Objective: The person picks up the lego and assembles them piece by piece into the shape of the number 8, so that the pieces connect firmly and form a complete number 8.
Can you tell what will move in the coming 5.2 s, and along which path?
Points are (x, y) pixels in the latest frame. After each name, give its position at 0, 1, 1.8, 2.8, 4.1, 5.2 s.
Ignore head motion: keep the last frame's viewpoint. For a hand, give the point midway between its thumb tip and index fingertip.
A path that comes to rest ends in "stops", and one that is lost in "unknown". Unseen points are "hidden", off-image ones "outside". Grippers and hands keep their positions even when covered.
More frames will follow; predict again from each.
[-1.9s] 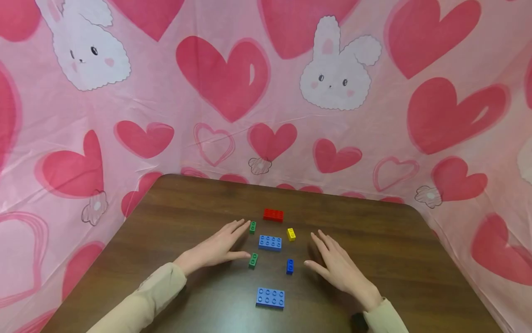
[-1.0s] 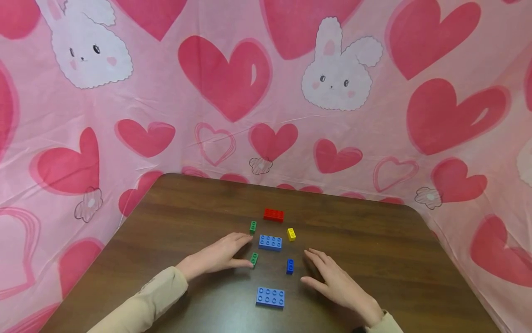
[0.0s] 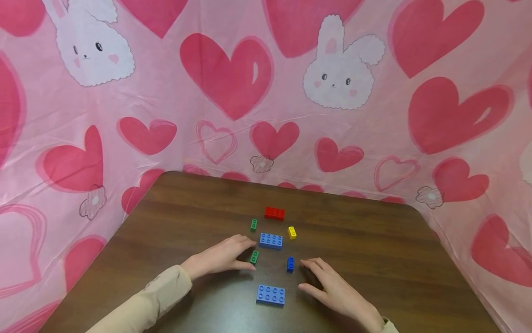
small green lego brick: (254, 257) (254, 257) (254, 257) (254, 257) (256, 266) (261, 275)
left hand: (255, 260) (256, 263) (255, 261) (255, 261) (257, 270) (261, 281)
right hand: (300, 277) (292, 286) (284, 294) (279, 301) (279, 299) (280, 296)

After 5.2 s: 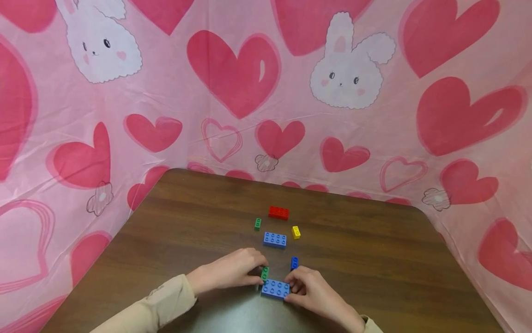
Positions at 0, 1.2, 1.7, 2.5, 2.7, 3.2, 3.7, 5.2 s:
right hand: (284, 296) (284, 295) (284, 295) (284, 295) (284, 295) (284, 296) (285, 295) (296, 267)

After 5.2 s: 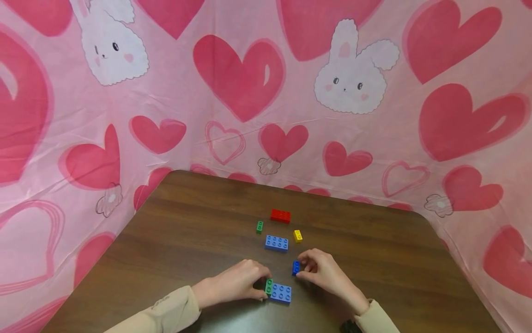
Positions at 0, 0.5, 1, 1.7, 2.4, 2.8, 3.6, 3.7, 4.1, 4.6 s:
small dark blue lego brick: (296, 267) (297, 267) (296, 267) (296, 269) (294, 275) (293, 278) (291, 285) stops
right hand: (298, 271) (297, 272) (296, 272) (296, 273) (295, 278) (292, 283) (290, 290) (290, 291) stops

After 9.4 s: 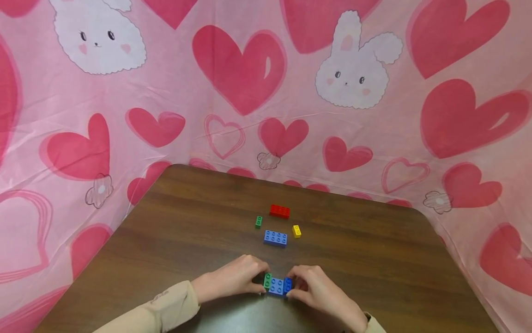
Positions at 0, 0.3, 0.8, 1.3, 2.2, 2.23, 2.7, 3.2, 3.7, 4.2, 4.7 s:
left hand: (269, 289) (269, 289) (268, 289) (267, 274) (275, 242) (275, 242) (274, 239) (272, 241) stops

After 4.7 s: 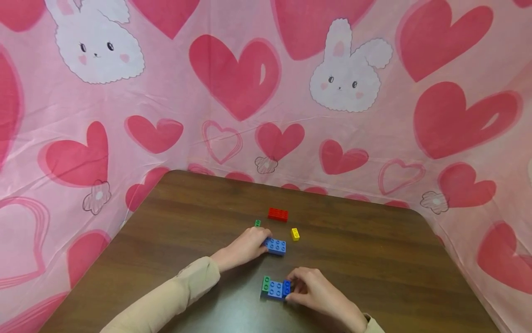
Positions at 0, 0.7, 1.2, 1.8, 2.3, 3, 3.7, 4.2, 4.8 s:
large light blue lego brick: (275, 246) (276, 254) (276, 256) (277, 265) (277, 271) (279, 278) (278, 281) stops
left hand: (271, 247) (272, 255) (271, 259) (272, 269) (271, 275) (273, 282) (273, 286) stops

